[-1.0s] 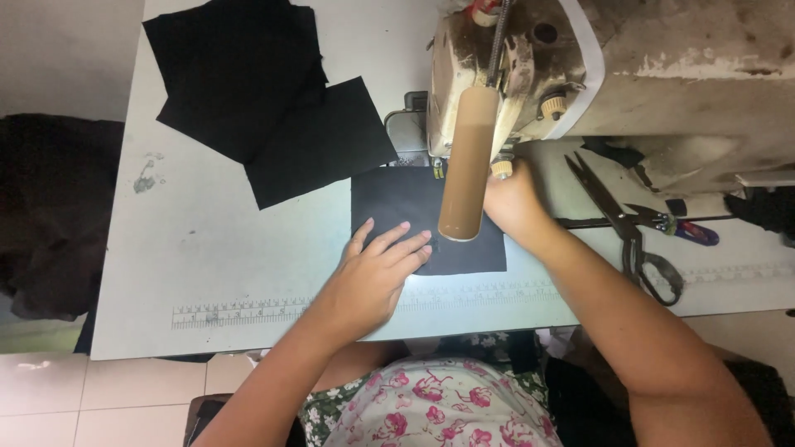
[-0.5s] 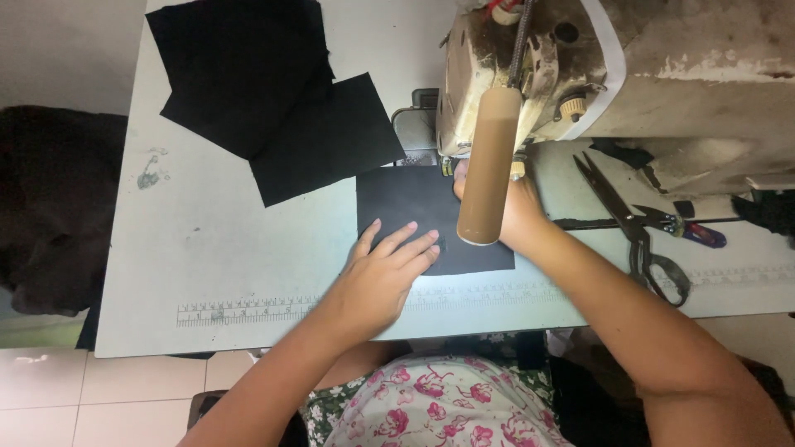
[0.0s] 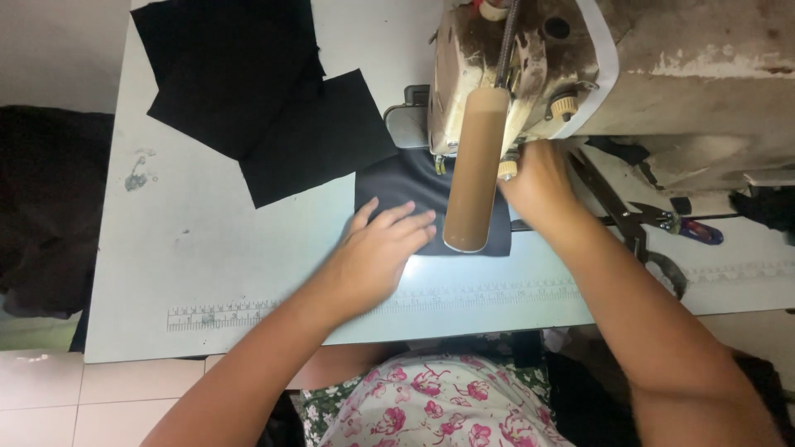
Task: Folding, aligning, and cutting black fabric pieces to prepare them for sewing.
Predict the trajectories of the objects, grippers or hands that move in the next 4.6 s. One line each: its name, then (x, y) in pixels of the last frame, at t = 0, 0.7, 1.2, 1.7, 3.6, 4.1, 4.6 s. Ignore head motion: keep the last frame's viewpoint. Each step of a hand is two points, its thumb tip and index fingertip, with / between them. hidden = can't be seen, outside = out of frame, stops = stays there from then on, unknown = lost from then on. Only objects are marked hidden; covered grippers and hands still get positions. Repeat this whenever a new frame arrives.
black rectangular fabric piece: (431, 202) (427, 170) (421, 153) (423, 151) (423, 136) (424, 143) (424, 181)
left hand: (402, 246)/(432, 237) (399, 216)/(428, 205) (388, 205)/(428, 185) (394, 197)/(426, 183) (400, 190)/(424, 175) (415, 194)/(425, 176) (410, 206)/(429, 184)
right hand: (490, 162)/(501, 151) (502, 186)/(489, 179) (757, 207)/(773, 161) (743, 199)/(776, 161) unknown

